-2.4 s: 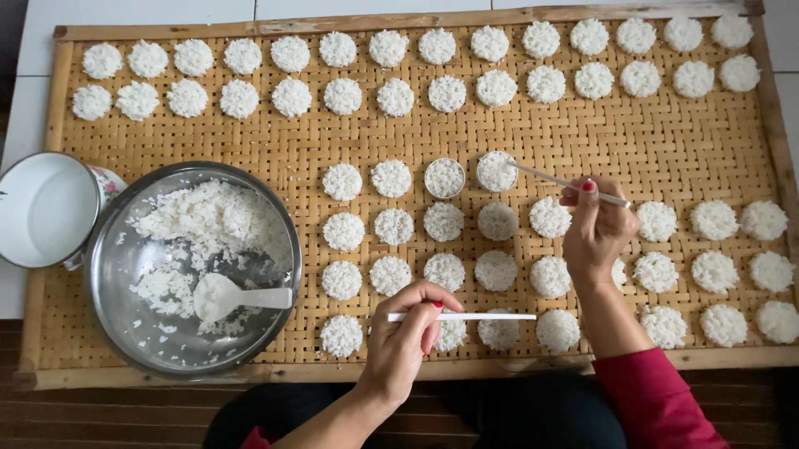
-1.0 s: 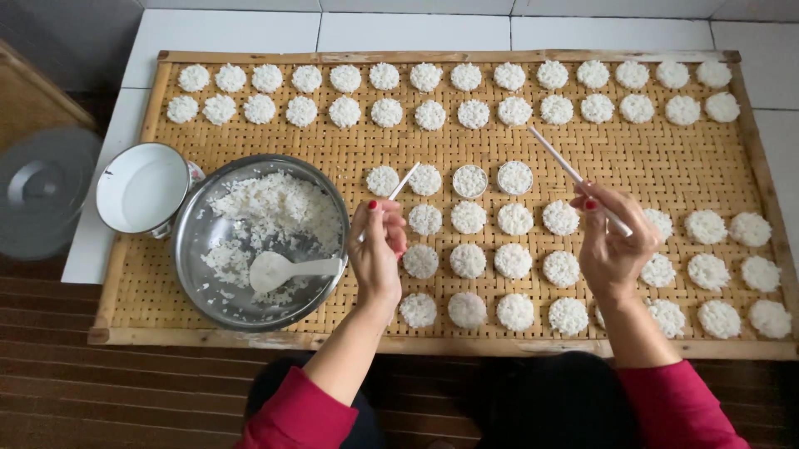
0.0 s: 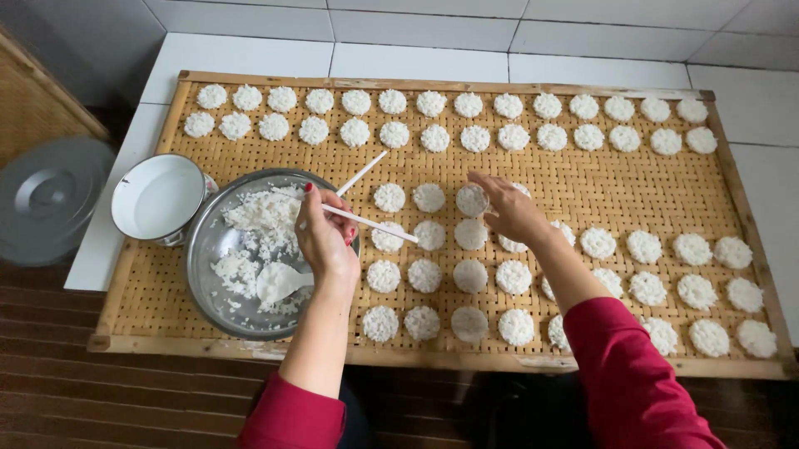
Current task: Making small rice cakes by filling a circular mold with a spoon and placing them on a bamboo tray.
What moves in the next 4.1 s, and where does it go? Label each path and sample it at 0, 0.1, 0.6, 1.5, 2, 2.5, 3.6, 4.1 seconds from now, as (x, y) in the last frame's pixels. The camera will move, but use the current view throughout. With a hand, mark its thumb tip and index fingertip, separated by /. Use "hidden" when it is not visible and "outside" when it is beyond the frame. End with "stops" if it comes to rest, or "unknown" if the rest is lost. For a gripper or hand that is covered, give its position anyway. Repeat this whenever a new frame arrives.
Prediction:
white chopstick: (350, 183) (352, 181) (351, 179) (349, 180) (358, 181) (362, 181) (63, 276) (79, 275)
white chopstick: (346, 215) (348, 214) (348, 215) (346, 212) (349, 213) (352, 212) (90, 277) (115, 280)
small ring mold: (472, 200) (472, 200) (475, 203) (473, 200) (567, 198) (560, 200) (571, 203) (571, 203)
white plastic rice spoon: (290, 282) (290, 282) (290, 282) (290, 282) (290, 282) (290, 282) (281, 238) (283, 238)
left hand: (306, 187)/(335, 205) (307, 186)/(335, 203) (307, 185)/(336, 202) (309, 184)/(338, 203) (314, 185)/(341, 203) (317, 186)/(344, 205) (68, 280)/(84, 254) (104, 284)/(104, 259)
right hand: (494, 213)/(468, 175) (489, 215)/(462, 178) (482, 215)/(462, 181) (481, 212)/(459, 166) (557, 210)/(573, 181) (544, 215)/(562, 184) (323, 243)/(301, 238) (328, 254)/(305, 238)

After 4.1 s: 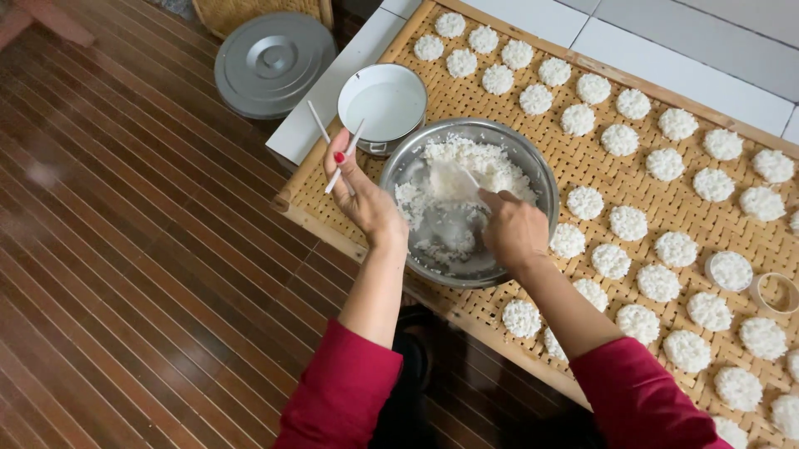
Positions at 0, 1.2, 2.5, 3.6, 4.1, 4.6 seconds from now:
white chopstick: (326, 137) (300, 122) (303, 121) (507, 106) stops
white chopstick: (346, 155) (324, 140) (330, 137) (515, 140) stops
white plastic rice spoon: (464, 185) (445, 237) (453, 224) outside outside outside
left hand: (339, 155)/(346, 132) (310, 138)/(316, 115) (313, 134)/(313, 115) (508, 141)/(509, 113) stops
right hand: (494, 219)/(478, 194) (480, 258)/(462, 240) (484, 251)/(472, 226) outside outside outside

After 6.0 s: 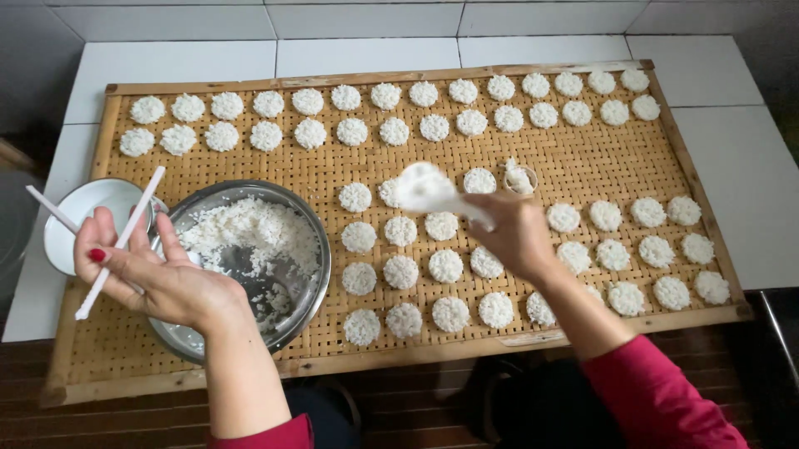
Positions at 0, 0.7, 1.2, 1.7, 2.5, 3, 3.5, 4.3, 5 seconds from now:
white chopstick: (69, 224) (63, 241) (197, 194) (235, 187) (331, 181) (363, 186) (395, 199) (456, 187) (462, 180)
white chopstick: (121, 242) (117, 256) (242, 228) (272, 220) (360, 211) (394, 215) (424, 220) (568, 141) (532, 156)
white plastic rice spoon: (439, 196) (276, 289) (221, 310) stops
woven bamboo tray: (397, 212) (397, 212) (397, 212) (416, 210) (407, 202) (398, 205) stops
left hand: (96, 258)/(93, 222) (91, 272)/(90, 231) (235, 227)/(244, 196) (265, 219)/(271, 191) (353, 215)/(358, 186) (397, 212)/(401, 188) (421, 220)/(425, 198) (454, 184)/(459, 184) (456, 174)/(463, 177)
right hand: (479, 214)/(467, 195) (335, 270)/(338, 274) unknown

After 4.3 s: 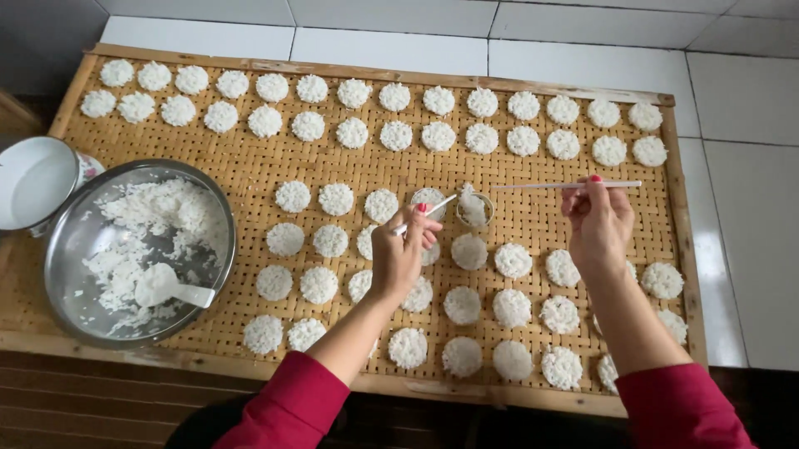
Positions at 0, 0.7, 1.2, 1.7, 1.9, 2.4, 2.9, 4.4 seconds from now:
white chopstick: (426, 213) (436, 207) (429, 214) (432, 215) (440, 221) (436, 225) (433, 217) (437, 213)
white chopstick: (568, 185) (534, 192) (548, 183) (526, 189) (535, 190) (543, 195) (526, 187) (533, 180)
left hand: (420, 211)/(433, 211) (427, 200)/(440, 203) (422, 212)/(436, 212) (424, 212)/(439, 214) (431, 219)/(445, 219) (428, 223)/(443, 225) (429, 211)/(441, 217) (433, 214)/(442, 212)
right hand: (599, 181)/(588, 181) (558, 184)/(551, 187) (571, 175)/(561, 177) (550, 179)/(542, 181) (558, 176)/(549, 179) (564, 182)/(553, 187) (549, 174)/(540, 178) (555, 171)/(544, 176)

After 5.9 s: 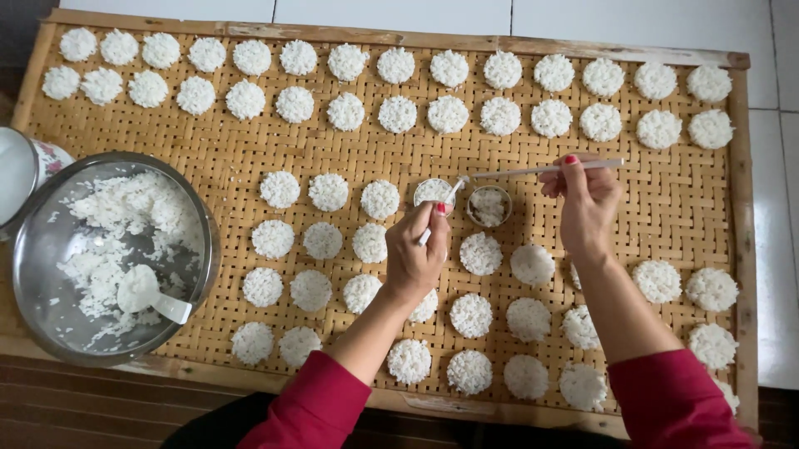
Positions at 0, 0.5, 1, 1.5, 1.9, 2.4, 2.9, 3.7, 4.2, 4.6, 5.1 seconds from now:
white chopstick: (442, 208) (446, 212) (438, 216) (451, 230) (455, 237) (403, 257) (401, 287) (403, 287) stops
white chopstick: (547, 170) (546, 175) (534, 176) (566, 185) (575, 194) (564, 205) (553, 209) (547, 201) (532, 215) (572, 204) (559, 203)
left hand: (438, 209)/(449, 212) (442, 211)/(456, 215) (433, 214)/(443, 214) (447, 224)/(462, 229) (447, 236)/(461, 238) (387, 250)/(410, 255) (371, 285)/(401, 287) (376, 285)/(403, 286) (380, 287)/(403, 287) stops
right hand: (573, 157)/(560, 164) (578, 162)/(564, 168) (559, 159)/(544, 168) (596, 168)/(578, 177) (608, 178)/(590, 188) (596, 185)/(582, 194) (575, 198)/(564, 203) (568, 194)/(561, 196) (543, 207)/(536, 210) (586, 196)/(578, 200) (582, 195)/(573, 199)

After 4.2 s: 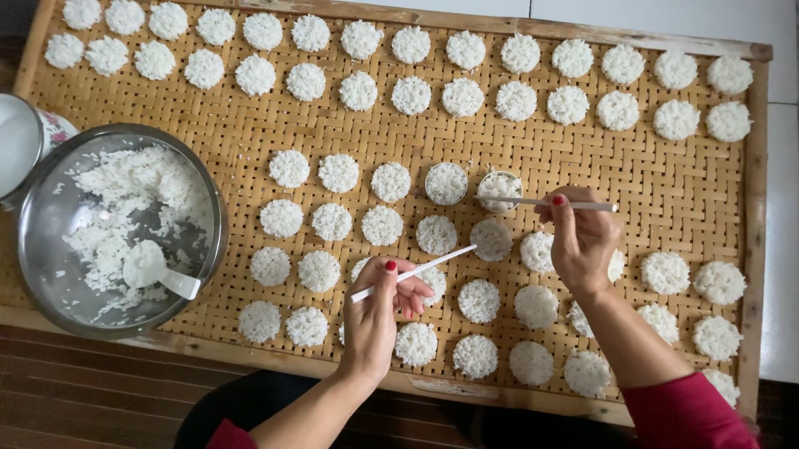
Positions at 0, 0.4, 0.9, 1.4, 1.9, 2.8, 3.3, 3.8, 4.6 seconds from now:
white chopstick: (413, 272) (413, 273) (419, 272) (420, 273) (422, 273) (422, 271) (433, 262) (426, 244) (426, 244)
white chopstick: (547, 202) (590, 192) (574, 191) (592, 187) (568, 188) (609, 182) (591, 189) (584, 193) (589, 188)
left hand: (390, 270)/(414, 271) (389, 270)/(414, 273) (394, 269)/(419, 271) (397, 270)/(420, 273) (398, 271)/(423, 272) (400, 269)/(424, 273) (410, 258)/(436, 264) (403, 237)/(427, 243) (402, 238)/(429, 244)
right hand: (559, 194)/(551, 197) (605, 184)/(596, 188) (599, 183)/(590, 187) (615, 178)/(606, 182) (594, 180)/(582, 186) (638, 172)/(627, 181) (616, 178)/(602, 187) stops

